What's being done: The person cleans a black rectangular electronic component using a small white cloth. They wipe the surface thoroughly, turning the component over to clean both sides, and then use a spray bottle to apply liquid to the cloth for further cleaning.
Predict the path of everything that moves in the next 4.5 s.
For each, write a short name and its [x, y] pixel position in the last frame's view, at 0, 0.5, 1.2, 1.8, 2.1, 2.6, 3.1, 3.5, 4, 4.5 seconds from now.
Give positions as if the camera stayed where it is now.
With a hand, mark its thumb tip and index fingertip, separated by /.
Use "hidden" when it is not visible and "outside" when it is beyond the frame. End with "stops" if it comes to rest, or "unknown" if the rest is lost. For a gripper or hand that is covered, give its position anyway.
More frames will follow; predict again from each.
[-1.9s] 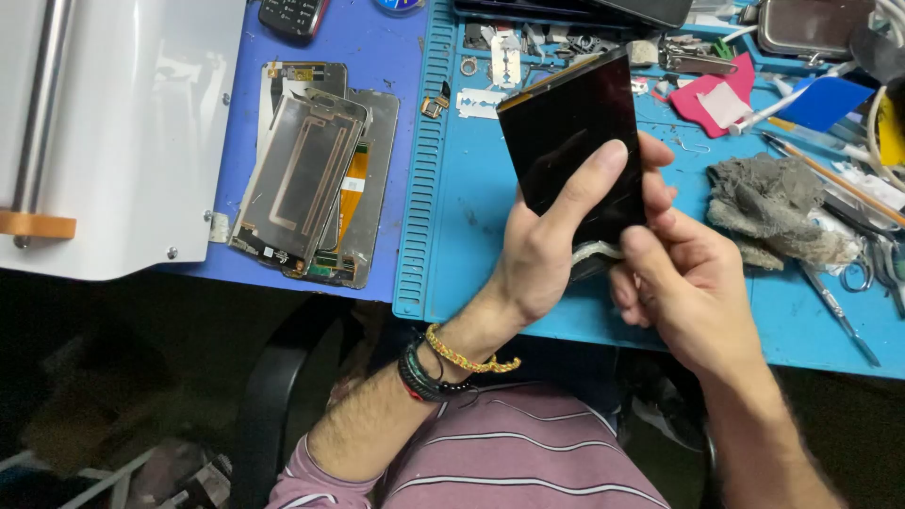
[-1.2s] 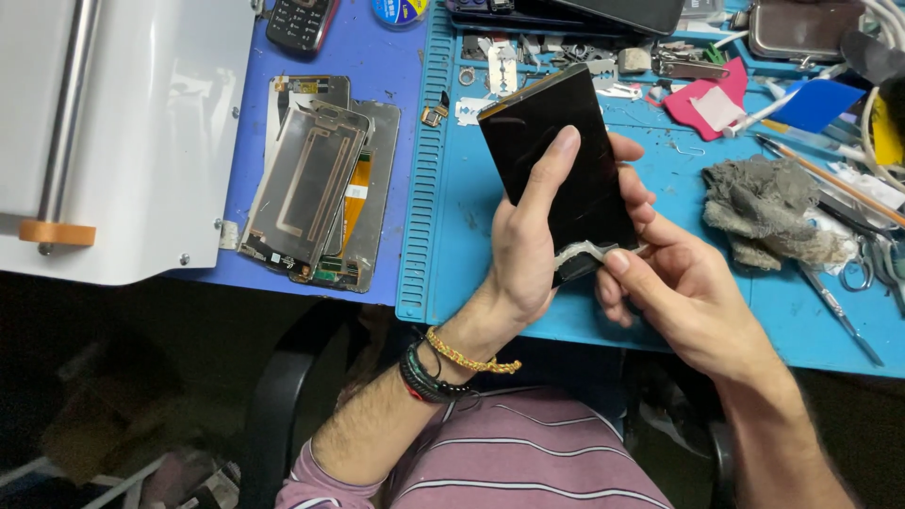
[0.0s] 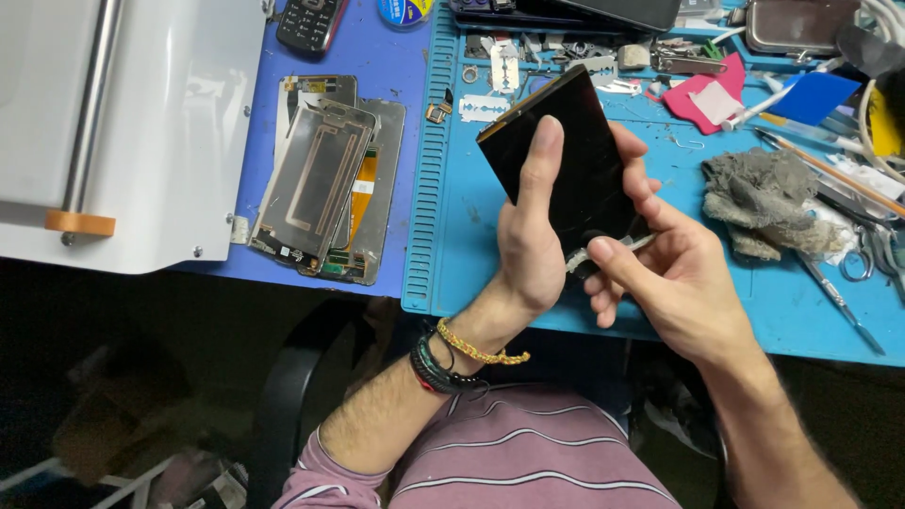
black rectangular display panel: [566, 167] [561, 168] [555, 170] [566, 173] [568, 174] [576, 172] [549, 171] [561, 172] [558, 178] [562, 188]
long whitish adhesive strip: [605, 250] [598, 251] [599, 245] [604, 243] [604, 247] [601, 247] [592, 247] [599, 245] [599, 247] [631, 247]
left hand: [544, 129]/[633, 155] [530, 127]/[628, 151] [527, 137]/[617, 148] [562, 154]/[629, 159] [559, 150]/[629, 159] [577, 161]/[636, 163] [527, 133]/[608, 149] [562, 154]/[625, 158] [559, 144]/[618, 163] [562, 140]/[625, 162]
right hand: [591, 250]/[610, 163] [592, 259]/[607, 172] [582, 267]/[592, 183] [582, 270]/[604, 180] [589, 270]/[598, 182] [578, 268]/[598, 178] [606, 253]/[590, 181] [582, 273]/[589, 190] [601, 273]/[609, 214] [663, 245]/[691, 214]

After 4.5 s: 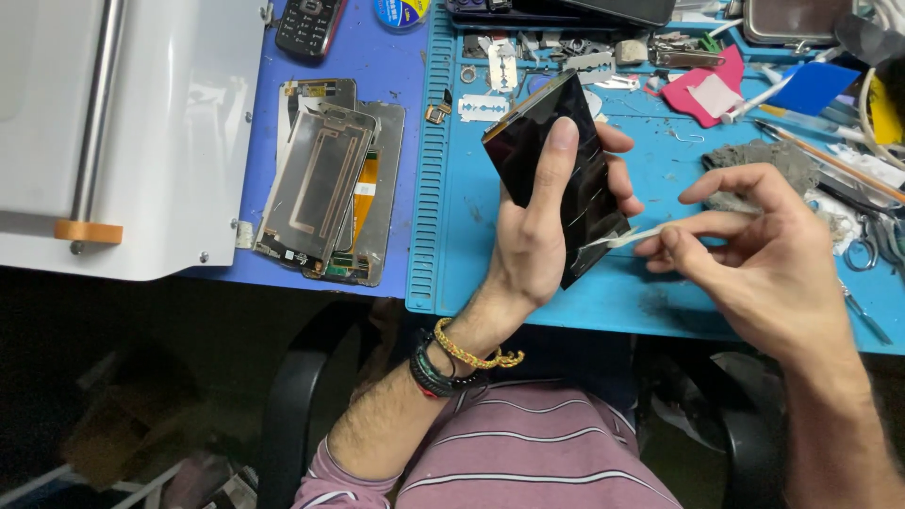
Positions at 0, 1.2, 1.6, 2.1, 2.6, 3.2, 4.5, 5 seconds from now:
black rectangular display panel: [560, 177] [510, 171] [506, 167] [514, 169] [512, 165] [516, 162] [542, 201] [553, 225]
long whitish adhesive strip: [632, 236] hidden [654, 62] [661, 56] [640, 143] [650, 196] stops
small white adhesive scrap: hidden [561, 236] [558, 230] [564, 231] [563, 231] [567, 229] [589, 243] [594, 248]
left hand: [558, 128]/[623, 150] [491, 132]/[573, 123] [489, 125]/[569, 117] [503, 129]/[575, 123] [507, 127]/[577, 123] [512, 125]/[582, 121] [538, 201]/[608, 147] [546, 220]/[616, 170]
right hand: [664, 234]/[692, 201] [624, 175]/[633, 150] [670, 157]/[669, 146] [674, 56]/[697, 52] [650, 174]/[676, 138] [652, 170]/[658, 155] [617, 202]/[615, 254] [635, 216]/[598, 256]

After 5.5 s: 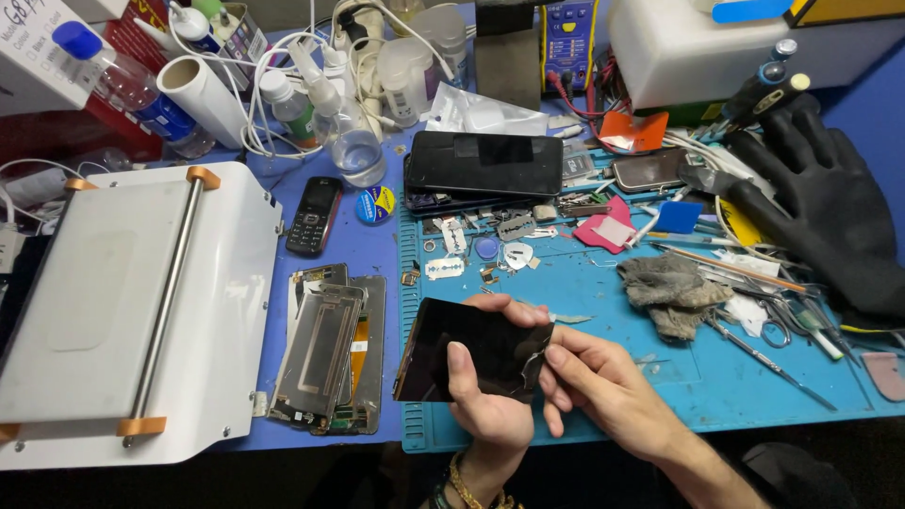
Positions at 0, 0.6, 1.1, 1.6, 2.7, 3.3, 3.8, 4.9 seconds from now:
black rectangular display panel: [474, 353] [469, 338] [472, 337] [477, 337] [479, 339] [475, 339] [462, 333] [465, 335]
small white adhesive scrap: [533, 366] [529, 360] [533, 367] [536, 369] [539, 374] [537, 376] [523, 375] [522, 385]
left hand: [455, 349]/[505, 308] [448, 334]/[497, 297] [458, 331]/[500, 296] [466, 332]/[506, 297] [473, 339]/[517, 306] [469, 343]/[511, 304] [436, 327]/[487, 293] [432, 319]/[486, 291]
right hand: [547, 351]/[524, 362] [543, 353]/[547, 382] [540, 357]/[549, 376] [543, 354]/[542, 366] [540, 363]/[548, 375] [539, 360]/[542, 371] [536, 399]/[524, 373] [532, 386]/[523, 371]

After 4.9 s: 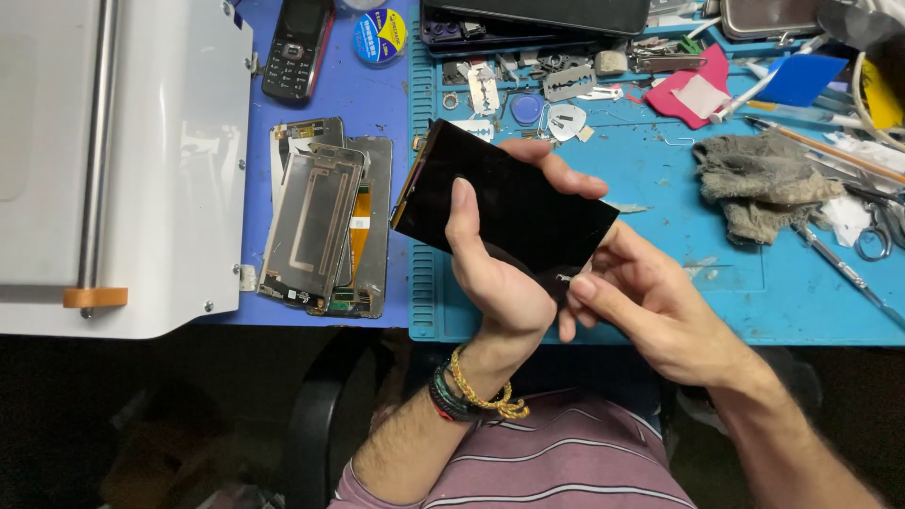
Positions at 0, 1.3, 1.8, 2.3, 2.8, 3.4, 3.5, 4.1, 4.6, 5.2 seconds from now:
black rectangular display panel: [506, 212] [474, 210] [485, 205] [484, 201] [486, 201] [489, 201] [489, 201] [494, 200] stops
long whitish adhesive strip: [628, 208] [628, 208] [628, 208] [628, 208] [628, 208] [628, 208] [628, 208] [615, 196] [627, 187] [621, 178]
small white adhesive scrap: [564, 279] hidden hidden hidden hidden hidden hidden hidden hidden [630, 151]
left hand: [463, 186]/[544, 153] [431, 195]/[492, 149] [450, 193]/[527, 148] [447, 184]/[518, 141] [455, 180]/[522, 139] [463, 179]/[527, 142] [461, 180]/[528, 142] [466, 178]/[533, 143] stops
right hand: [578, 281]/[566, 262] [670, 207]/[689, 172] [616, 204]/[638, 200] [665, 187]/[611, 164] [612, 194]/[609, 190] [668, 157]/[649, 153] [657, 168]/[636, 169] [629, 194]/[635, 176] [652, 157]/[665, 148] [648, 129]/[625, 120]

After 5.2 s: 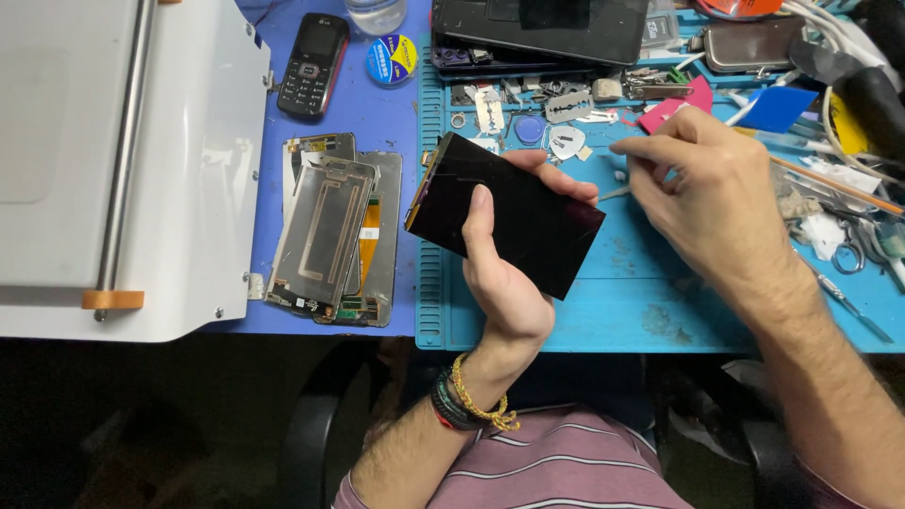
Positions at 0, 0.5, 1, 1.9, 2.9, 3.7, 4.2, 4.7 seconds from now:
black rectangular display panel: [505, 215] [513, 212] [515, 242] [618, 238] [596, 270] [586, 269] [587, 280] [563, 270]
long whitish adhesive strip: [617, 194] [644, 237] hidden hidden hidden hidden hidden hidden
small white adhesive scrap: [621, 175] [632, 220] [637, 217] hidden [630, 221] stops
left hand: [481, 191]/[541, 164] [497, 190]/[549, 162] [595, 251]/[508, 178] [658, 293]/[560, 144] [561, 254]/[574, 262] [591, 337]/[590, 285] [597, 267]/[619, 253] [596, 336]/[615, 315]
right hand: [637, 156]/[617, 147] [638, 230]/[627, 208] [642, 241]/[640, 226] [707, 258]/[673, 223] [685, 331]/[653, 305] [637, 360]/[639, 325] [675, 313]/[667, 296] [694, 292]/[689, 276]

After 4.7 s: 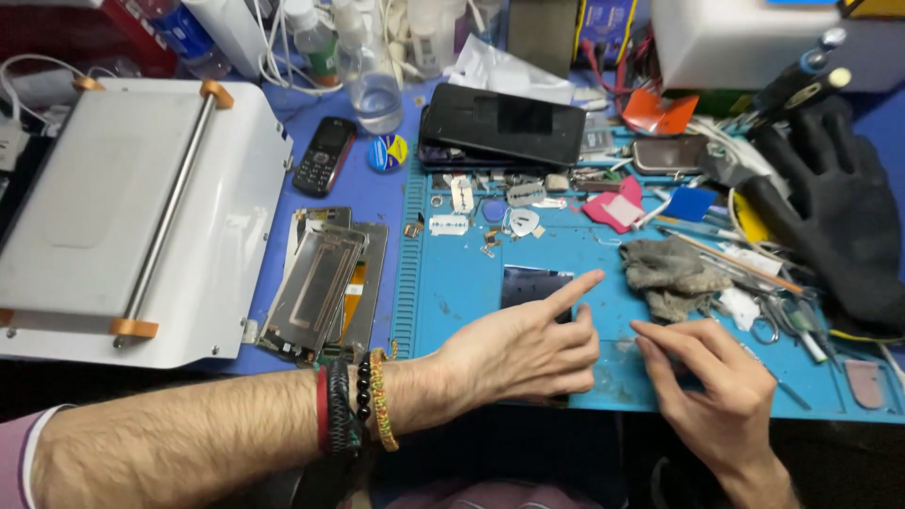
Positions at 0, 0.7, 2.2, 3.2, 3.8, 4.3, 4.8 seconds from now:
black rectangular display panel: [537, 318] [580, 334] [594, 345] stops
long whitish adhesive strip: hidden hidden [578, 309] [557, 371] [530, 308] [535, 308] [536, 298]
left hand: [563, 377]/[581, 358] [574, 390]/[594, 298] [568, 318]/[560, 302] [535, 364]/[545, 365] [556, 377]/[572, 356] [553, 368]/[561, 364] [551, 363]/[560, 362]
right hand: [643, 337]/[637, 323] [731, 323]/[711, 294] [588, 330]/[597, 302] [576, 385]/[560, 359] [548, 299]/[534, 302] [552, 293]/[534, 288] [564, 287]/[533, 270]

